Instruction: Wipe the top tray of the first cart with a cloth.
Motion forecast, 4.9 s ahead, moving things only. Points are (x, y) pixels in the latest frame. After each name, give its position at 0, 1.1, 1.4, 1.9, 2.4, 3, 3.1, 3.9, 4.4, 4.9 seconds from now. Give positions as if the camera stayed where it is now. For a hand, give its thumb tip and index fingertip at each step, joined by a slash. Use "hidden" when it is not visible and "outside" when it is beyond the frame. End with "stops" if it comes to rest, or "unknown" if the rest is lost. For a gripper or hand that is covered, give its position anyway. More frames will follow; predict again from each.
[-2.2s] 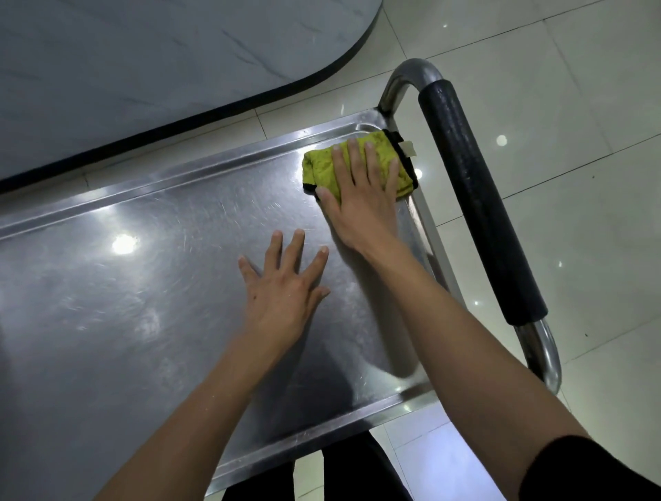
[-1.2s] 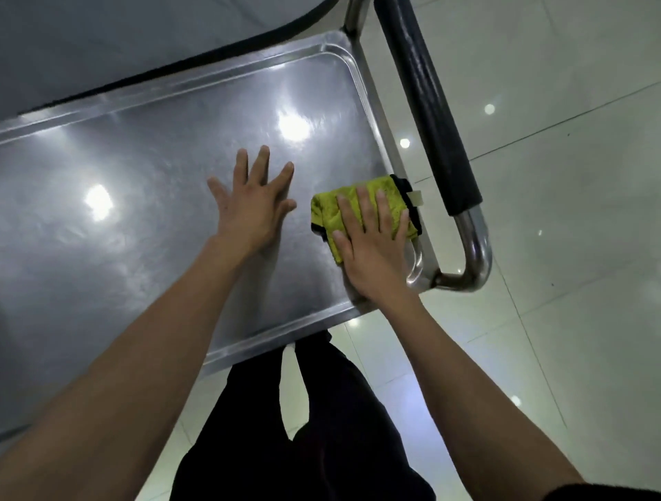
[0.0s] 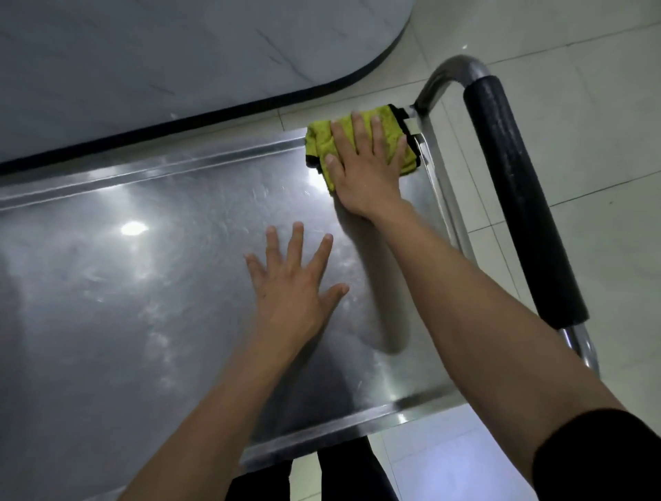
yellow-green cloth with black trim: (360, 147) (384, 399) (373, 343) (320, 168) (322, 182) (336, 411) (333, 417) (262, 203) (253, 191) (287, 413)
left hand: (345, 279)/(324, 232) (318, 312)/(293, 262) (302, 303)/(274, 256) (295, 293)/(275, 254) (293, 288)/(277, 242) (269, 327)/(258, 273) (267, 336)/(257, 279) (236, 325)/(209, 268) (228, 320)/(207, 260) (215, 339)/(200, 279)
right hand: (333, 154)/(339, 121) (354, 417)/(362, 372) (342, 357)/(350, 316) (290, 181)/(293, 146) (294, 199)/(297, 160) (308, 433)/(316, 385) (305, 436)/(311, 389) (232, 216)/(236, 180) (227, 208)/(229, 171) (258, 431)/(269, 386)

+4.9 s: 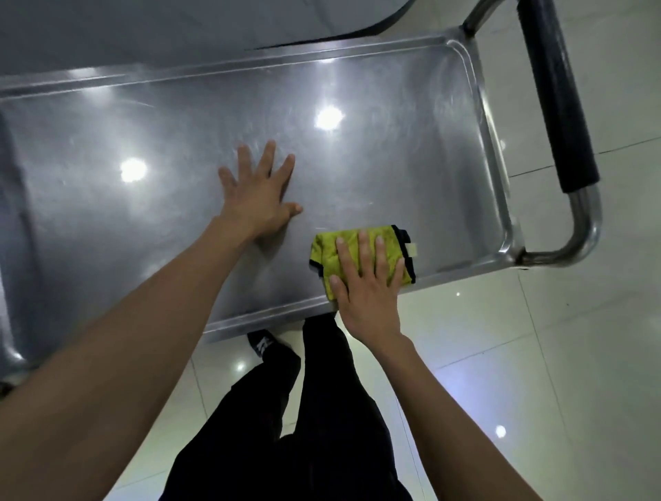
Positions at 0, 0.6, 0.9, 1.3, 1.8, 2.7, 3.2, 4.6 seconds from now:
yellow-green cloth with black trim: (362, 261) (350, 242) (312, 149) (269, 56) (289, 187) (271, 242) (214, 93) (213, 282)
left hand: (300, 205)/(289, 153) (269, 205)/(253, 167) (271, 201)/(239, 160) (270, 194)/(242, 159) (228, 214)/(220, 179) (202, 252)/(175, 202) (199, 244)/(173, 195) (124, 259)/(104, 216)
right hand: (338, 275)/(347, 241) (324, 251)/(330, 219) (284, 161)/(287, 131) (241, 64)/(242, 33) (263, 200)/(268, 164) (243, 254)/(250, 219) (184, 105)/(189, 68) (183, 297)/(189, 260)

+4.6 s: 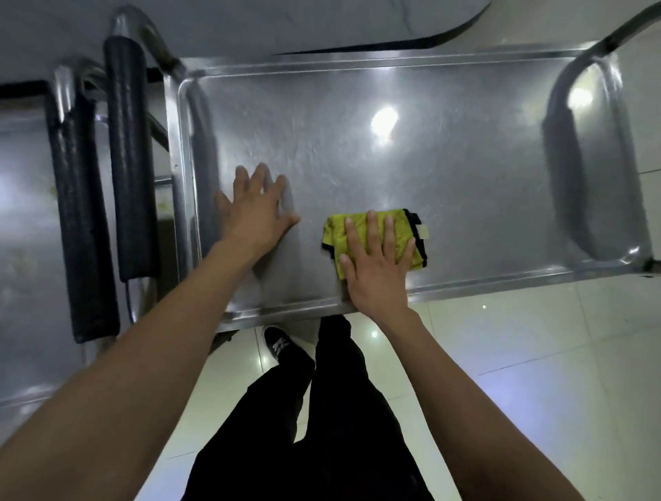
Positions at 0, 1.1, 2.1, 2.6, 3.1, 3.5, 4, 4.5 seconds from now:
yellow-green cloth with black trim: (375, 243) (344, 177) (321, 211) (289, 119) (270, 151) (270, 156) (233, 240) (217, 265)
left hand: (295, 216)/(280, 177) (287, 211)/(278, 172) (271, 242)/(244, 198) (271, 243)/(246, 201) (274, 263)/(257, 237) (287, 295)/(268, 280) (298, 304)/(282, 300) (295, 304)/(281, 302)
right hand: (347, 254)/(354, 221) (317, 193)/(322, 159) (292, 221)/(296, 188) (275, 136)/(264, 105) (275, 169)/(266, 144) (265, 168)/(248, 141) (238, 258)/(203, 249) (225, 275)/(190, 278)

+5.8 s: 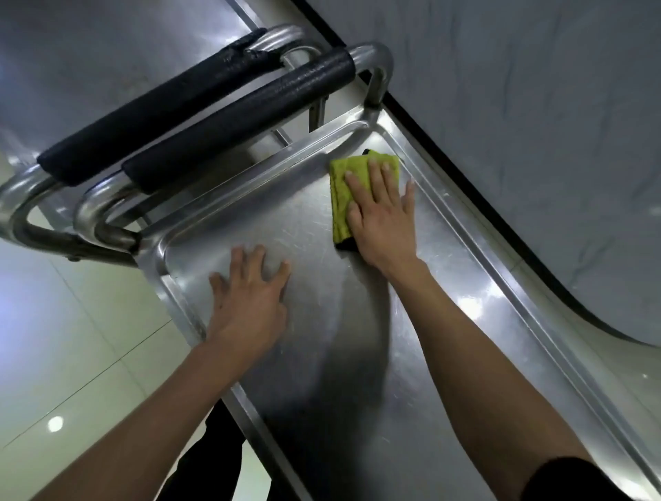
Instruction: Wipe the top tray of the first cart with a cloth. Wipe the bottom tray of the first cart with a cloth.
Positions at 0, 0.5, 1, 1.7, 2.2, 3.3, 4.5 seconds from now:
yellow-green cloth with black trim: (365, 199) (384, 233) (375, 381) (335, 445) outside (255, 374) (284, 366)
left hand: (279, 300)/(283, 257) (307, 308)/(284, 255) (293, 336)/(287, 314) (217, 475)/(229, 452) outside (212, 352)/(229, 338) (246, 343)/(249, 335)
right hand: (355, 202)/(352, 174) (365, 236)/(375, 208) (338, 417)/(352, 372) (330, 490)/(353, 454) outside (247, 383)/(268, 373) (278, 372)/(290, 359)

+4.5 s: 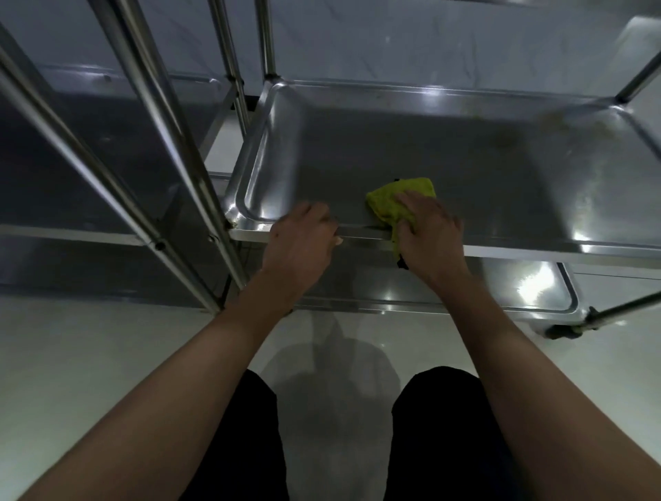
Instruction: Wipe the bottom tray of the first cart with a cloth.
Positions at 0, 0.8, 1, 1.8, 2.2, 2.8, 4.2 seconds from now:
yellow-green cloth with black trim: (403, 210) (328, 204) (296, 192) (362, 197) (460, 204) (409, 198) (425, 177)
left hand: (336, 232)/(329, 230) (265, 249)/(268, 230) (251, 245)/(262, 229) (323, 225)/(317, 221) (352, 224)/(346, 212) (309, 216)/(303, 204) (360, 201)/(346, 179)
right hand: (405, 223)/(400, 196) (312, 213)/(314, 186) (282, 202)/(271, 180) (355, 205)/(347, 179) (457, 210)/(446, 184) (388, 201)/(387, 174) (410, 184)/(404, 162)

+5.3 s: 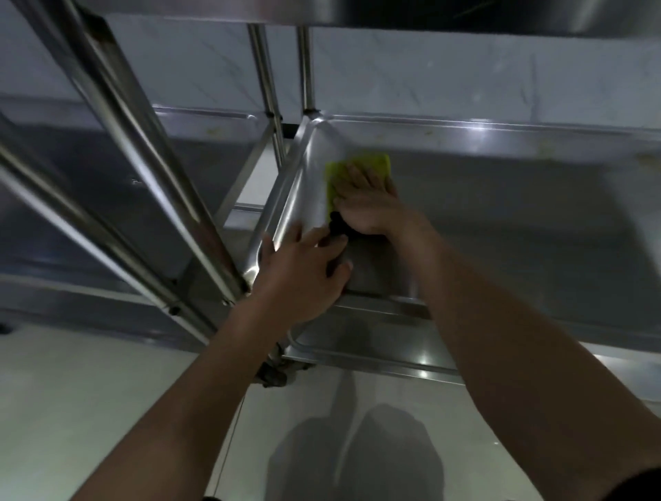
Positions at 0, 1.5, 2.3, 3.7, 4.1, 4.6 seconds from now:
yellow-green cloth with black trim: (358, 187) (581, 287) (545, 293) outside outside outside
left hand: (349, 260)/(344, 233) (463, 298)/(446, 281) (449, 308)/(437, 285) (637, 340)/(602, 344) (658, 340)/(618, 333) (642, 325)/(586, 298)
right hand: (337, 199)/(333, 175) (553, 310)/(542, 285) (513, 318)/(511, 284) outside/(660, 296) outside outside

